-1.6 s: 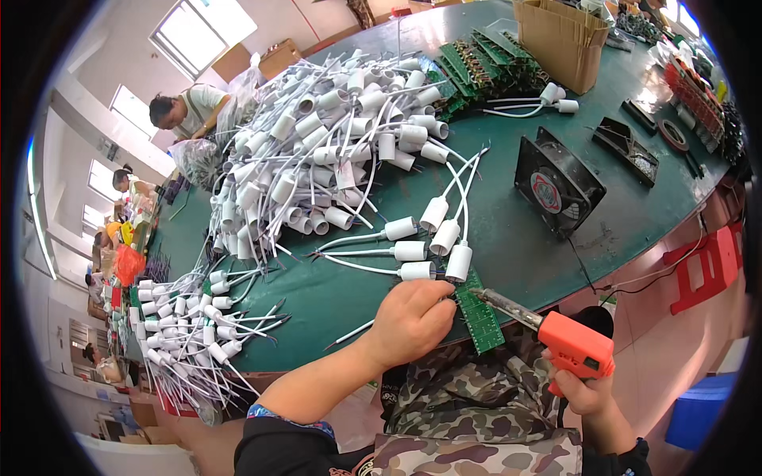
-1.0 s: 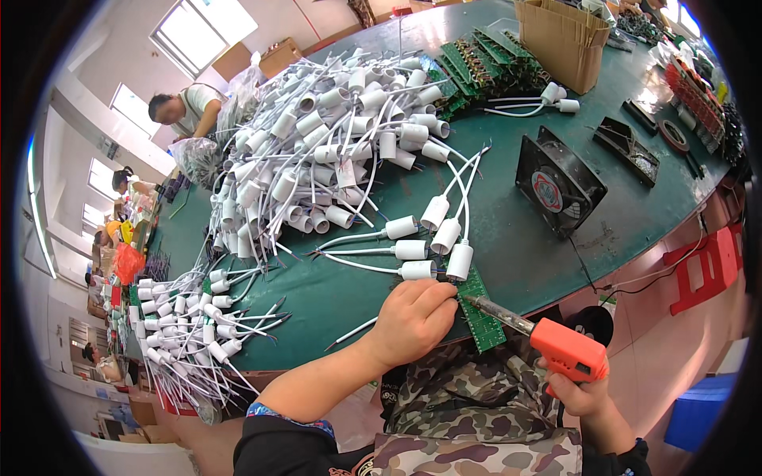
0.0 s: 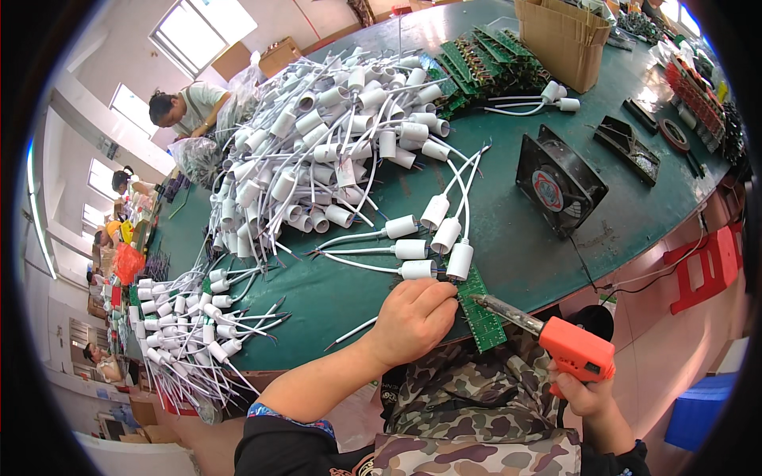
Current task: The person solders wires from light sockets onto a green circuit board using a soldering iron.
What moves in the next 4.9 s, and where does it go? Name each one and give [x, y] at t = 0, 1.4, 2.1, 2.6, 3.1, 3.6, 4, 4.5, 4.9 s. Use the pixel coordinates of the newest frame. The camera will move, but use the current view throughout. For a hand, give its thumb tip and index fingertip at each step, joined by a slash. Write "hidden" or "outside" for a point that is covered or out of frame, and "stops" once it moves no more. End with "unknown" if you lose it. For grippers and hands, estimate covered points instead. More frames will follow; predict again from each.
orange soldering gun: [575, 346] [571, 290] [598, 300] [616, 299] [610, 311] [598, 319] [598, 318] stops
white light socket with wire: hidden hidden [329, 155] [365, 280] [410, 298] [417, 298] [417, 294] [422, 292] hidden
right hand: [555, 380]/[557, 355] [577, 314]/[554, 289] [603, 324]/[582, 299] [619, 323]/[601, 294] [610, 341]/[594, 303] [594, 352]/[581, 314] [594, 351]/[578, 313] stops

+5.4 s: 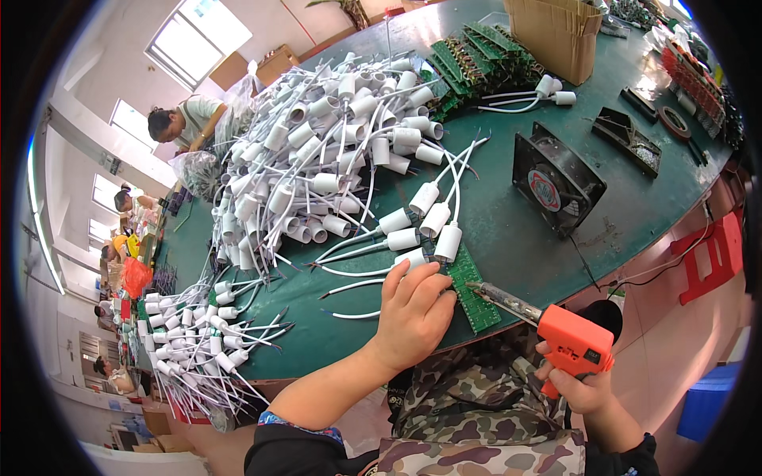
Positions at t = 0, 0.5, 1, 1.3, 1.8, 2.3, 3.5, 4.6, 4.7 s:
right hand: [553, 377]/[557, 334] [543, 380]/[541, 350] [543, 381]/[540, 351] [543, 375]/[541, 350] [544, 377]/[544, 347] [546, 378]/[546, 346] [552, 376]/[554, 345] [557, 382]/[561, 344] [557, 380]/[562, 341]

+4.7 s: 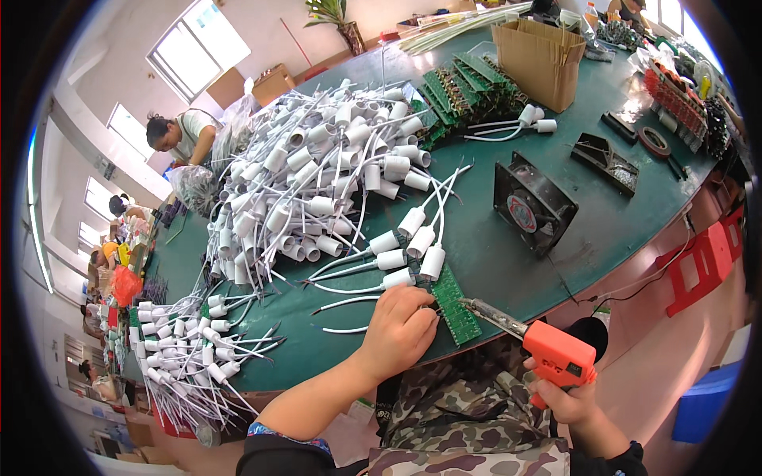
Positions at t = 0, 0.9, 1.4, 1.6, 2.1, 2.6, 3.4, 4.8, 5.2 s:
orange soldering gun: [557, 352] [550, 356] [543, 358] [542, 357] [538, 358] [545, 356] [559, 352] [598, 330] [591, 331]
left hand: [432, 321]/[431, 315] [432, 319]/[435, 310] [431, 327]/[435, 312] [431, 327]/[435, 312] [431, 328]/[435, 313] [429, 326]/[434, 315] [431, 321]/[434, 313] [413, 288]/[416, 274] [331, 215]/[333, 201]
right hand: [538, 388]/[541, 352] [532, 391]/[533, 354] [527, 391]/[524, 364] [525, 388]/[524, 361] [522, 393]/[524, 366] [529, 389]/[528, 361] [540, 387]/[543, 351] [579, 363]/[584, 327] [572, 365]/[578, 326]

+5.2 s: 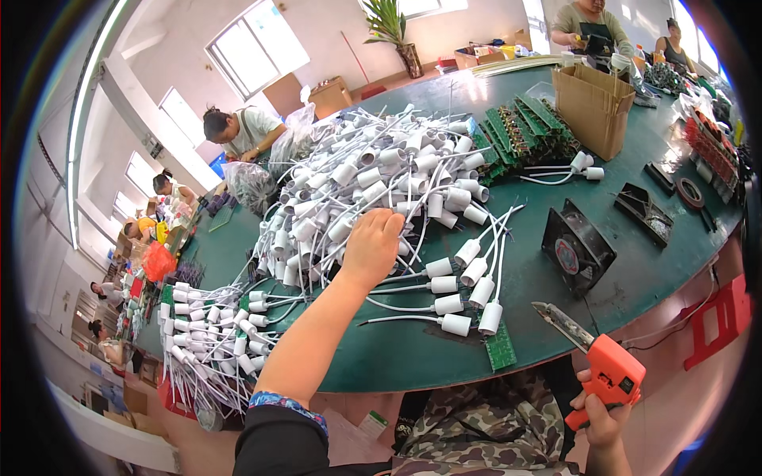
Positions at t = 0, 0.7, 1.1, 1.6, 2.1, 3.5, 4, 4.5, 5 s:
orange soldering gun: [613, 368] [612, 376] [613, 374] [613, 376] [592, 395] [573, 398] [570, 399] [570, 399] [582, 397]
white light socket with wire: hidden [447, 342] [289, 198] [446, 351] [457, 346] hidden hidden hidden hidden
white light socket with wire: hidden [377, 321] [379, 285] stops
left hand: [393, 234]/[397, 221] [458, 354]/[470, 340] [305, 202]/[284, 181] [454, 348]/[457, 341] [468, 357]/[466, 349] [475, 355]/[478, 350] unknown
right hand: [592, 397]/[602, 362] [588, 407]/[597, 373] [590, 403]/[599, 369] [590, 405]/[597, 372] [567, 424]/[571, 397] [551, 429]/[554, 400] [549, 430]/[555, 399] [549, 430]/[554, 401] [559, 427]/[563, 400]

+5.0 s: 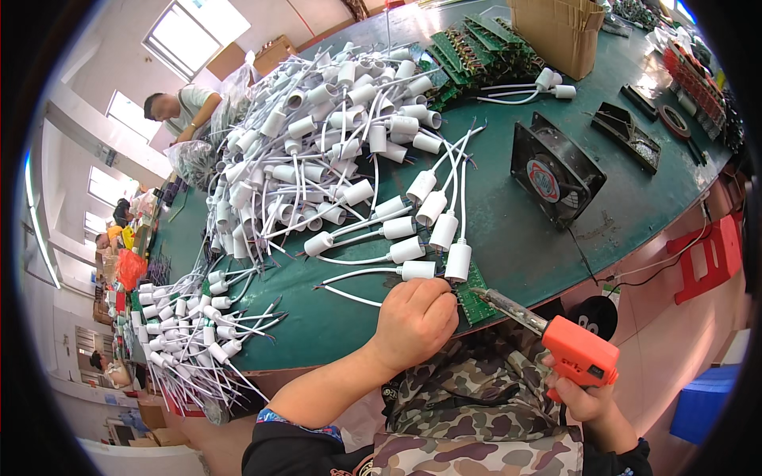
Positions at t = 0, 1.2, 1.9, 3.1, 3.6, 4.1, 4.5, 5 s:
orange soldering gun: [579, 350] [573, 352] [566, 352] [568, 352] [580, 349] [588, 347] [590, 346] [613, 336]
right hand: [556, 385]/[557, 353] [552, 388]/[553, 355] [546, 389]/[546, 362] [549, 389]/[552, 353] [556, 384]/[560, 350] [562, 381]/[565, 349] [566, 379]/[568, 347] [591, 370]/[593, 336]

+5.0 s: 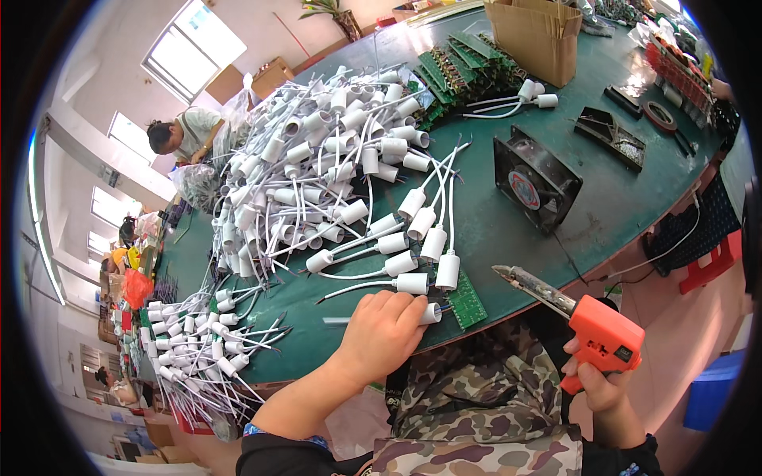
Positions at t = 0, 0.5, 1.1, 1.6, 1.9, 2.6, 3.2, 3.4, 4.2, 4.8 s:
orange soldering gun: [604, 332] [626, 321] [626, 315] [628, 316] [629, 317] [627, 317] [626, 315] [623, 316] [611, 330] [594, 342]
white light socket with wire: [426, 313] [461, 282] [472, 289] [457, 279] stops
white light socket with wire: [352, 212] [352, 212] [352, 212] [352, 212] [352, 212] [352, 213] [352, 213] [358, 211] [419, 317] [417, 327]
left hand: [417, 330]/[422, 302] [454, 299]/[477, 280] [463, 291]/[469, 267] [468, 278]/[460, 258] [442, 250]/[431, 242] [378, 225]/[382, 206] [335, 208]/[337, 200] [355, 224]/[348, 207] [426, 323]/[429, 300] [436, 319]/[435, 312]
right hand: [583, 367]/[583, 334] [603, 354]/[606, 318] [607, 348]/[612, 312] [608, 348]/[615, 309] [609, 350]/[616, 309] [605, 350]/[611, 314] [602, 350]/[605, 318] [601, 349]/[603, 319] [587, 367]/[589, 329] [572, 377]/[573, 339]

